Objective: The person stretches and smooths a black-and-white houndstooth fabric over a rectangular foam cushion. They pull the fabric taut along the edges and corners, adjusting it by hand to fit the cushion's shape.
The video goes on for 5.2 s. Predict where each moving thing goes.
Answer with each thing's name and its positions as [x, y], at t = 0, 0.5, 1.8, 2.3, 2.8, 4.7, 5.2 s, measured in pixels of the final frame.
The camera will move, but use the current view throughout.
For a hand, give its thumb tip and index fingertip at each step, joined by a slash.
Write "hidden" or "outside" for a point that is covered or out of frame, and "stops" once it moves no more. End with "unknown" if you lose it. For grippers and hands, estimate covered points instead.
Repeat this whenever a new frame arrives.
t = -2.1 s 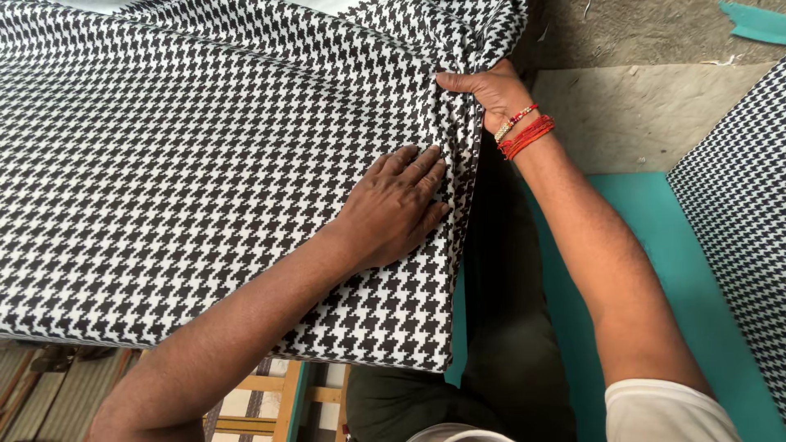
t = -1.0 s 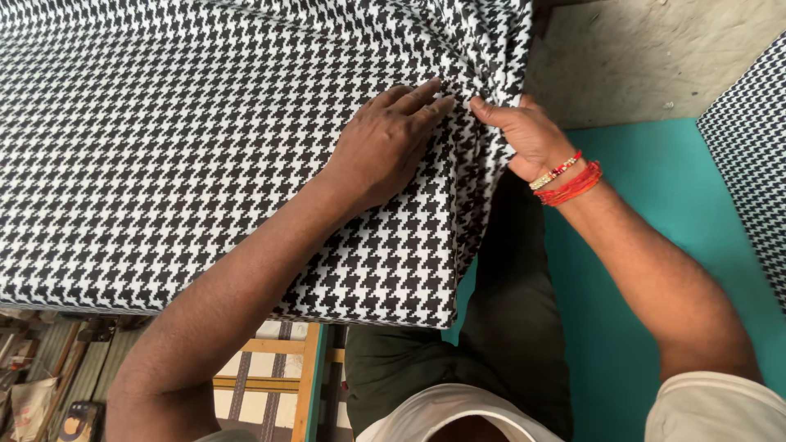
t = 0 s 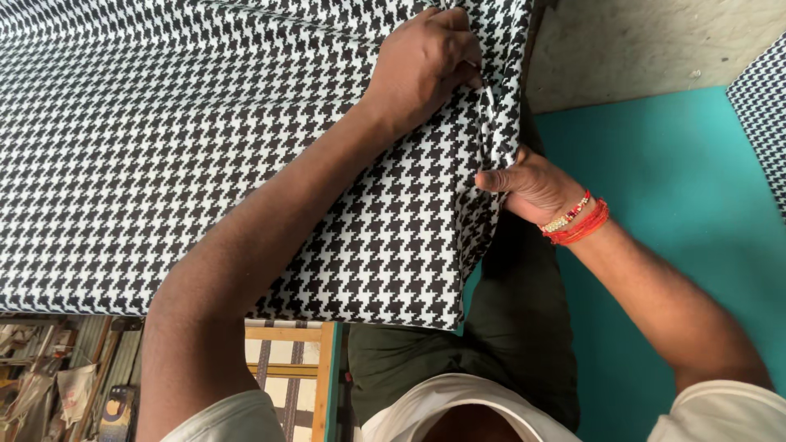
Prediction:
black-and-white houndstooth fabric: [227, 135] [233, 135] [241, 154] [241, 157] [226, 133] [279, 125] [280, 125]
right hand: [480, 184]/[454, 148] [487, 205]/[452, 164] [543, 250]/[462, 226] [477, 253]/[441, 218] [479, 203]/[451, 171] [456, 48]/[460, 36] [459, 41]/[471, 18]

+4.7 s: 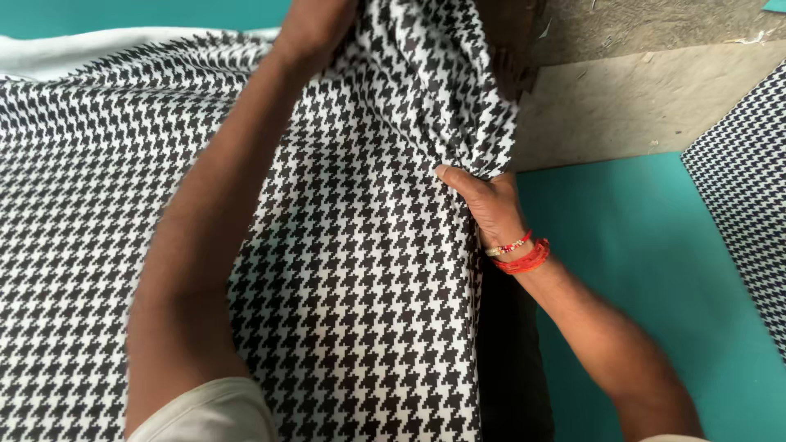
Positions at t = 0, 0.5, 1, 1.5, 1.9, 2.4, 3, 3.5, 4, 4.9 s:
black-and-white houndstooth fabric: [270, 246] [272, 250] [273, 254] [292, 251] [306, 249] [301, 242] [285, 244] [320, 244] [268, 233] [277, 239]
left hand: [387, 41]/outside [441, 101]/[428, 41] [446, 108]/[417, 93] [439, 89]/[428, 71] [448, 76]/[432, 57] [431, 67]/[432, 39] [418, 42]/[421, 33] [442, 38]/[446, 38] unknown
right hand: [445, 174]/[448, 158] [447, 167]/[457, 142] [449, 131]/[449, 126] [446, 90]/[470, 68] [442, 88]/[451, 70] [437, 72]/[450, 54] [436, 50]/[445, 51] [446, 56]/[452, 70] [431, 47]/[433, 47] [439, 97]/[431, 93]

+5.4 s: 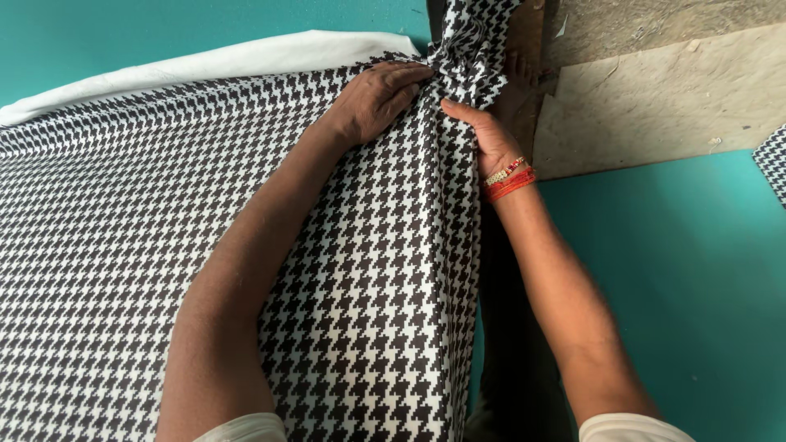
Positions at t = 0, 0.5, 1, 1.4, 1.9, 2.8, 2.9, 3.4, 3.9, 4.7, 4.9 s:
black-and-white houndstooth fabric: [282, 258] [280, 257] [285, 256] [295, 257] [298, 256] [301, 258] [302, 255] [299, 251] [279, 249] [284, 261] [283, 268]
left hand: [415, 86]/[430, 69] [416, 82]/[427, 61] [404, 52]/[395, 28] [440, 72]/[415, 65] [436, 61]/[424, 52] [418, 64]/[415, 58] [413, 64]/[416, 54] [419, 56]/[418, 48] [416, 25]/[418, 25] [417, 89]/[418, 61] [415, 91]/[412, 68]
right hand: [447, 106]/[437, 105] [430, 88]/[433, 80] [437, 90]/[445, 78] [445, 85]/[455, 69] [441, 92]/[443, 87] [438, 77]/[459, 66] [440, 77]/[464, 67] [423, 72]/[436, 46] [420, 49]/[445, 57] [413, 41]/[435, 46] [418, 41]/[444, 53]

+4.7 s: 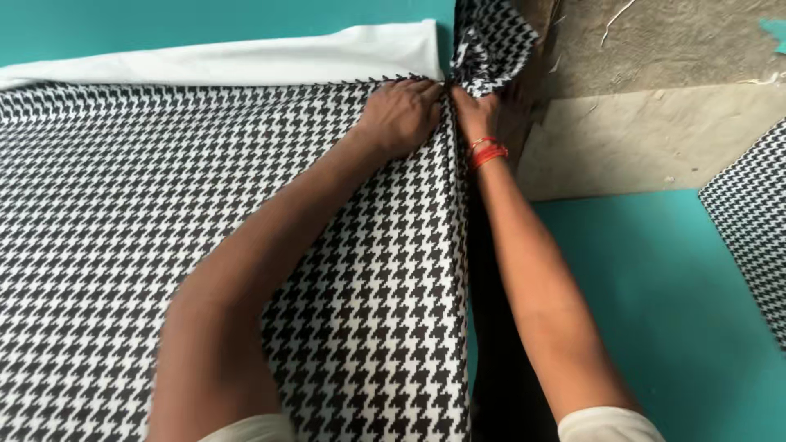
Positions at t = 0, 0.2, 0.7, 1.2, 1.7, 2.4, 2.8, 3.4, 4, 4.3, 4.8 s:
black-and-white houndstooth fabric: [289, 258] [286, 264] [212, 269] [210, 269] [176, 268] [178, 257] [197, 263] [190, 263] [216, 266] [201, 258] [202, 260]
left hand: [437, 104]/[436, 79] [434, 105]/[429, 84] [440, 108]/[436, 82] [445, 135]/[445, 97] [440, 165]/[448, 114] [436, 187]/[432, 179] [436, 203]/[431, 200] [450, 230]/[459, 170] [454, 255]/[450, 208] [442, 109]/[445, 111] [437, 114]/[445, 107]
right hand: [439, 60]/[455, 67] [442, 60]/[461, 75] [453, 86]/[443, 90] [447, 116]/[446, 108] [442, 117]/[445, 110] [436, 114]/[436, 114] [445, 207]/[439, 199] stops

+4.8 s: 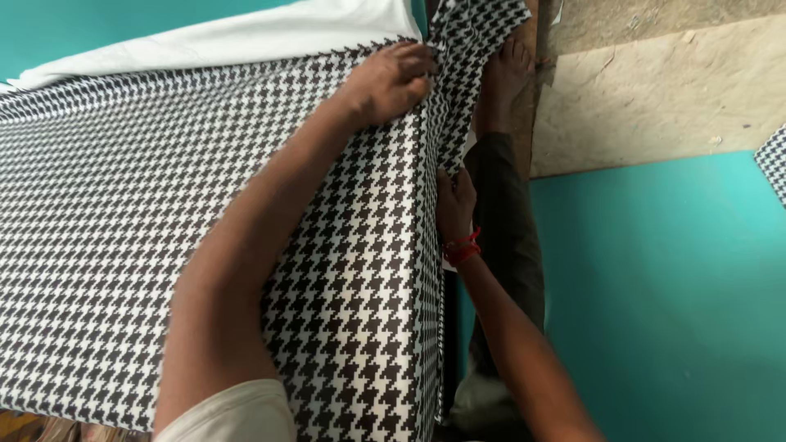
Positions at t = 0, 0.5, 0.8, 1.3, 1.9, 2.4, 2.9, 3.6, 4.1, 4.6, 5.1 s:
black-and-white houndstooth fabric: [203, 227] [216, 233] [242, 229] [188, 222] [197, 228] [190, 226] [211, 227] [214, 226] [208, 222] [207, 221] [194, 218]
left hand: [422, 73]/[434, 67] [162, 130]/[157, 140] [285, 106]/[277, 102] [387, 80]/[388, 61] [401, 97]/[399, 65] [328, 137]/[329, 106] [411, 93]/[406, 59] [420, 78]/[427, 58] [403, 70]/[415, 42] stops
right hand: [441, 172]/[440, 170] [441, 173]/[439, 171] [438, 172]/[439, 176] [441, 175]/[444, 168] [440, 174]/[437, 168] [442, 170]/[441, 164] [438, 172]/[436, 170] [444, 49]/[435, 67] [417, 22]/[426, 27] [423, 19]/[427, 11] [412, 32]/[419, 36]

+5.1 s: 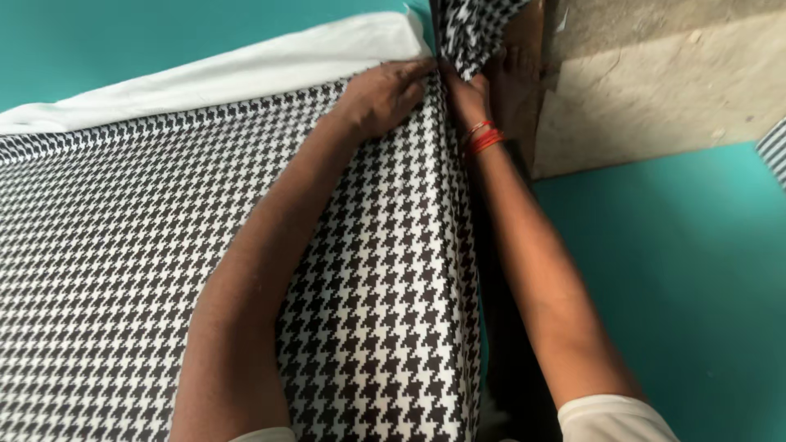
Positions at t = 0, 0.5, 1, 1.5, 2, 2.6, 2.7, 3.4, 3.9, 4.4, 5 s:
black-and-white houndstooth fabric: [209, 258] [205, 264] [211, 269] [193, 269] [221, 282] [203, 321] [193, 315] [212, 377] outside outside outside
left hand: [423, 81]/[433, 57] [423, 82]/[432, 62] [434, 104]/[439, 79] [433, 134]/[444, 72] [447, 266]/[455, 237] [439, 247]/[444, 233] [437, 243]/[443, 228] outside outside outside outside
right hand: [430, 45]/[435, 48] [426, 43]/[430, 38] [450, 91]/[481, 47] [445, 118]/[451, 113] [447, 111]/[449, 127] [477, 281]/[458, 276] [471, 295]/[455, 284] [460, 278]/[454, 282] outside/[454, 406] [447, 406]/[443, 402] [445, 438]/[427, 393]

